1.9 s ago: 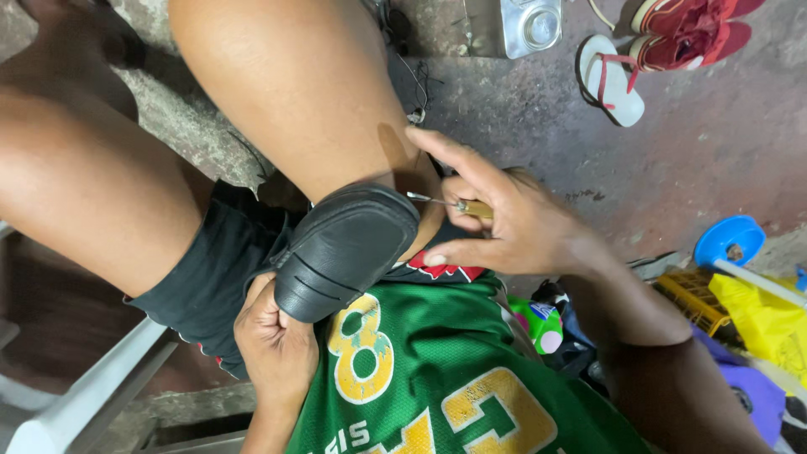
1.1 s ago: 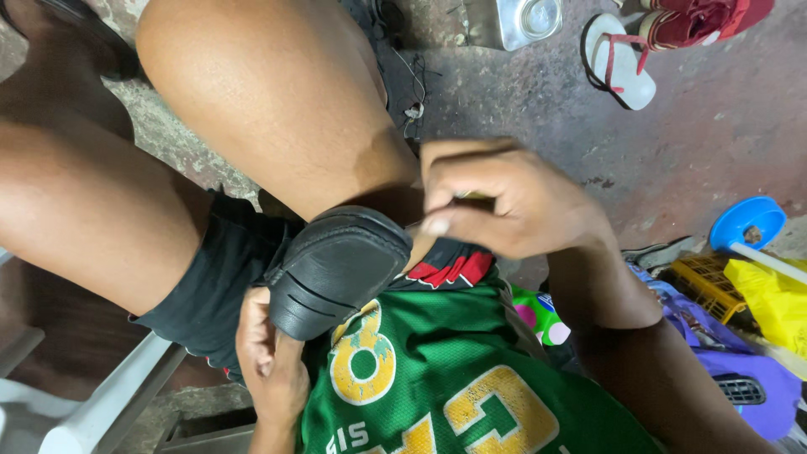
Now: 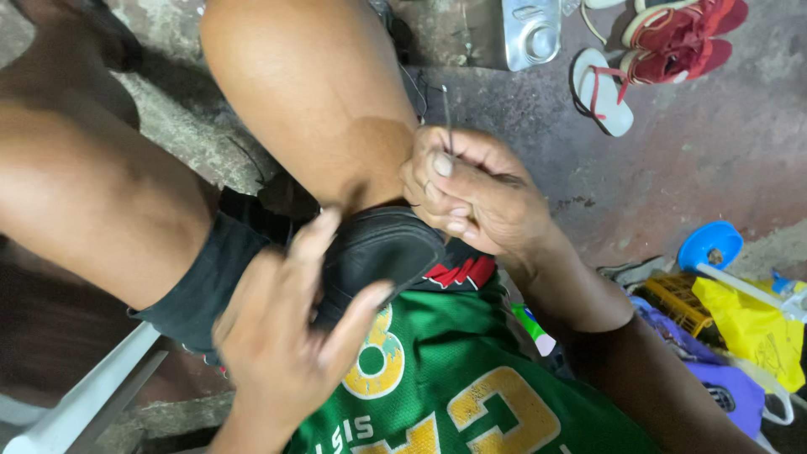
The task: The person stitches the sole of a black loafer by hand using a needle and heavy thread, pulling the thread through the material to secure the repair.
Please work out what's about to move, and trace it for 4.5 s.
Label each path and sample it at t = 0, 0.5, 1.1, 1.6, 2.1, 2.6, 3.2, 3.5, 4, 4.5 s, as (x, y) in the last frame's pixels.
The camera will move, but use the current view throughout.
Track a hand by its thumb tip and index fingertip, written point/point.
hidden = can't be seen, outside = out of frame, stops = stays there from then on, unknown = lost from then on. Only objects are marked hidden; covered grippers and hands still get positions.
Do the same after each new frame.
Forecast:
black leather loafer: (359, 256) (395, 255) (419, 251) (290, 314) (291, 312) (346, 284) (348, 286) (342, 259) (308, 235) (322, 234)
wooden-handled stitching awl: (450, 145) (463, 149) (515, 182) (436, 270) (341, 295) (382, 280) (385, 277) (411, 266) hidden hidden
heavy black thread: (411, 206) (434, 211) (459, 217) (403, 204) stops
left hand: (383, 286)/(322, 220) (432, 262)/(404, 210) (466, 261)/(413, 190) (321, 350)/(300, 284) (334, 332)/(310, 277) (385, 297)/(359, 251) (382, 295)/(371, 248) (365, 302)/(330, 227) (264, 312)/(315, 232) (326, 314)/(370, 239)
right hand: (440, 158)/(446, 184) (449, 158)/(454, 182) (512, 140)/(499, 172) (440, 256)/(418, 241) (387, 296)/(335, 282) (424, 292)/(383, 268) (395, 266)/(389, 262) (429, 252)/(404, 247) (463, 235)/(427, 229) (475, 249)/(445, 228)

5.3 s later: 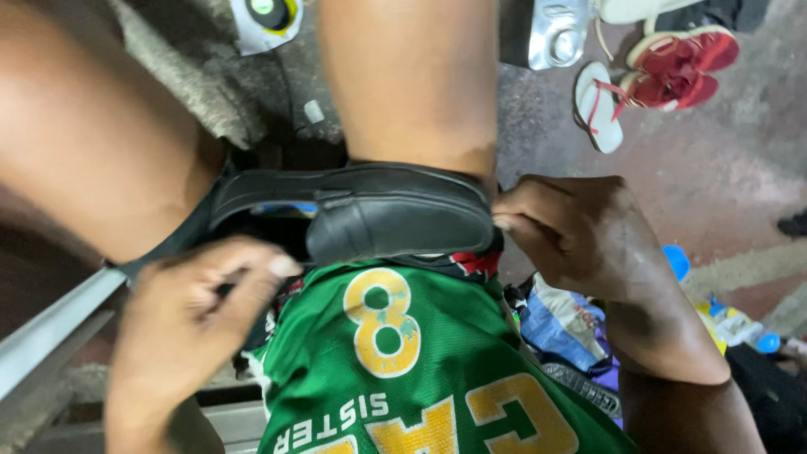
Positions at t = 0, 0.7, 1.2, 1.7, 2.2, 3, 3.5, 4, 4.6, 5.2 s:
black leather loafer: (356, 212) (358, 215) (360, 206) (357, 204) (352, 211) (344, 216) (346, 214) (344, 212) (340, 213) (391, 203)
wooden-handled stitching awl: hidden (560, 203) (504, 209) (502, 208) hidden hidden hidden hidden hidden hidden
left hand: (276, 269)/(277, 258) (287, 216)/(272, 217) (305, 235)/(321, 224) (375, 240)/(385, 209) (372, 241)/(382, 217) (351, 242)/(364, 214) (342, 254)/(354, 223) (345, 255)/(345, 200) (337, 255)/(347, 223) (361, 233)/(350, 201)
right hand: (509, 214)/(509, 213) (537, 212)/(529, 200) (530, 218)/(512, 204) (562, 231)/(527, 218) (528, 240)/(509, 219) (495, 236)/(507, 219) (491, 232)/(560, 218) (490, 253)/(508, 239) (487, 237)/(539, 224) (524, 239)/(557, 229)

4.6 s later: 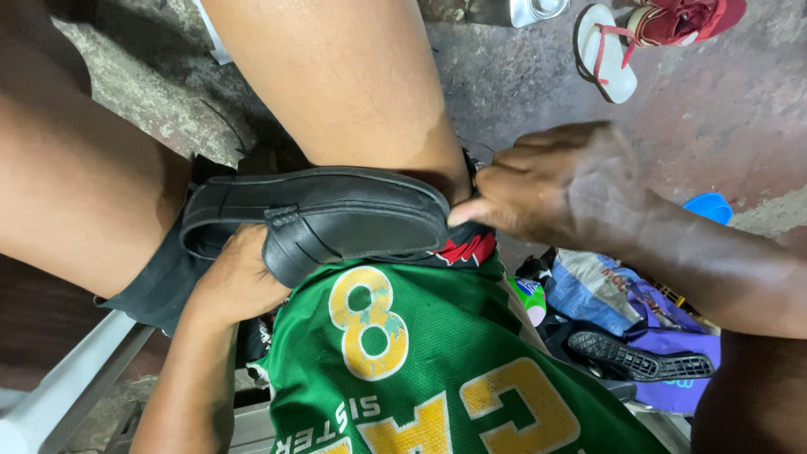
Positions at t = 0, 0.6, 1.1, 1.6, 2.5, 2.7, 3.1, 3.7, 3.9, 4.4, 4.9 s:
black leather loafer: (315, 219) (324, 214) (324, 214) (277, 203) (264, 208) (260, 210) (240, 193) (310, 211) (311, 205) (288, 219) (291, 212)
wooden-handled stitching awl: hidden hidden hidden (519, 185) (507, 173) (481, 199) (466, 217) (585, 203) (662, 148) (755, 80) (476, 263)
heavy black thread: hidden hidden (455, 212) (458, 215) (472, 199) (470, 190) (412, 243) (493, 266) (483, 282) (490, 290) (492, 284)
left hand: (318, 262)/(325, 228) (296, 250)/(277, 221) (394, 223)/(400, 167) (439, 237)/(432, 193) (436, 215)/(425, 203) (433, 213)/(424, 200) (387, 233)/(383, 192) (494, 294)/(498, 190) (513, 301)/(500, 164) (505, 300)/(486, 161) (504, 290)/(485, 144)
right hand: (456, 225)/(509, 202) (492, 222)/(529, 205) (461, 214)/(450, 186) (481, 222)/(478, 218) (480, 203)/(488, 206) (437, 255)/(442, 211) (416, 290)/(411, 210) (537, 230)/(543, 234) (455, 259)/(455, 249) (701, 55)/(705, 53) (480, 252)/(475, 212)

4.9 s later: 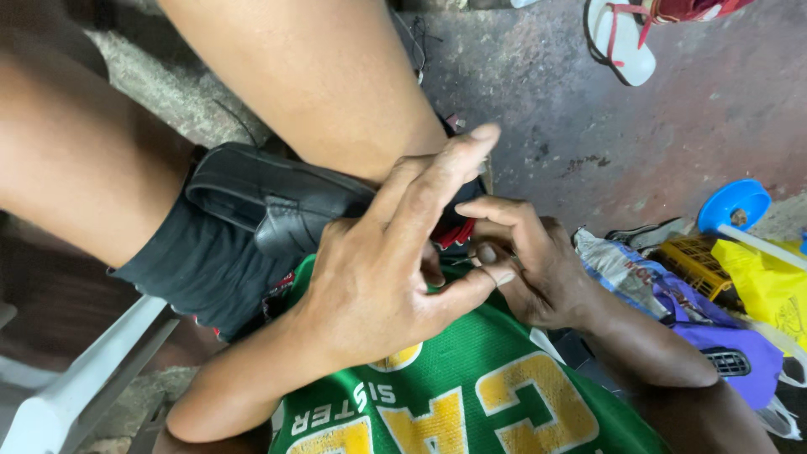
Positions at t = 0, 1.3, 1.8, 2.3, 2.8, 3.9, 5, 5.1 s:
black leather loafer: (288, 202) (356, 213) (358, 213) (332, 221) (335, 216) (333, 219) (336, 222) (333, 227)
wooden-handled stitching awl: (479, 256) (483, 179) (482, 176) (485, 178) (483, 187) (478, 185) (477, 188) (471, 188)
heavy black thread: (489, 275) hidden hidden hidden (147, 256) (147, 270) hidden hidden
left hand: (501, 281)/(477, 131) (254, 223)/(244, 196) (267, 231)/(261, 224) (276, 249)/(254, 259) (94, 298)/(82, 303) (119, 288)/(131, 326) (298, 263)/(282, 273) (297, 256)/(295, 267)
right hand: (483, 245)/(478, 204) (451, 218)/(446, 157) (452, 221)/(448, 157) (455, 226)/(450, 160) (437, 223)/(432, 162) (444, 224)/(436, 162) (443, 228)/(434, 168) (435, 235)/(422, 173)

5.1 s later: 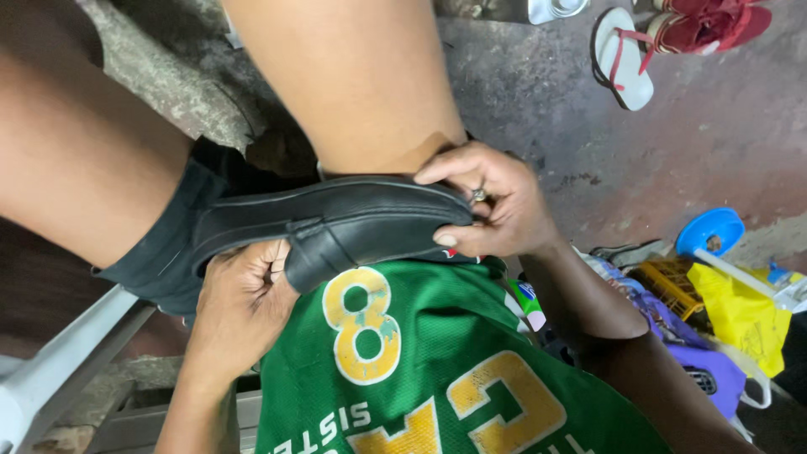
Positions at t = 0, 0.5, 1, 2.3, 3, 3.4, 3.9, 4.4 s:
black leather loafer: (335, 227) (321, 237) (322, 236) (356, 229) (215, 224) (222, 213) (232, 194) (242, 191)
wooden-handled stitching awl: (479, 194) (513, 225) (502, 229) (514, 188) (443, 210) (422, 189) (419, 179) (422, 180)
left hand: (295, 255)/(292, 267) (282, 256)/(283, 280) (287, 265)/(287, 254) (291, 250)/(312, 238) (318, 247)/(315, 225) (314, 232)/(313, 211) (312, 216)/(310, 198) (319, 212)/(315, 196)
right hand: (440, 240)/(430, 176) (478, 292)/(461, 157) (459, 271)/(467, 242) (500, 186)/(502, 195) (394, 223)/(385, 201) (388, 203)/(379, 195) (386, 197)/(376, 199) (387, 195)/(380, 187)

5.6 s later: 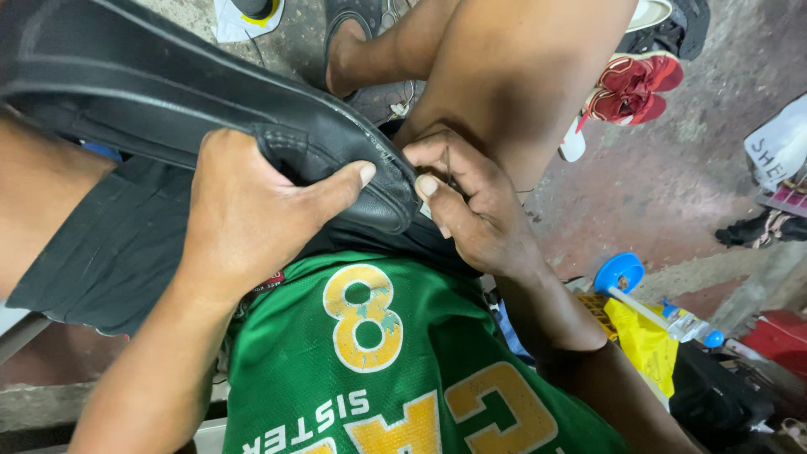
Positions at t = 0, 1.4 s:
black leather loafer: (214, 107) (189, 65)
wooden-handled stitching awl: (446, 183) (640, 158)
left hand: (366, 169)/(348, 156) (329, 100)/(302, 111)
right hand: (424, 182)/(404, 172) (691, 84)/(654, 110)

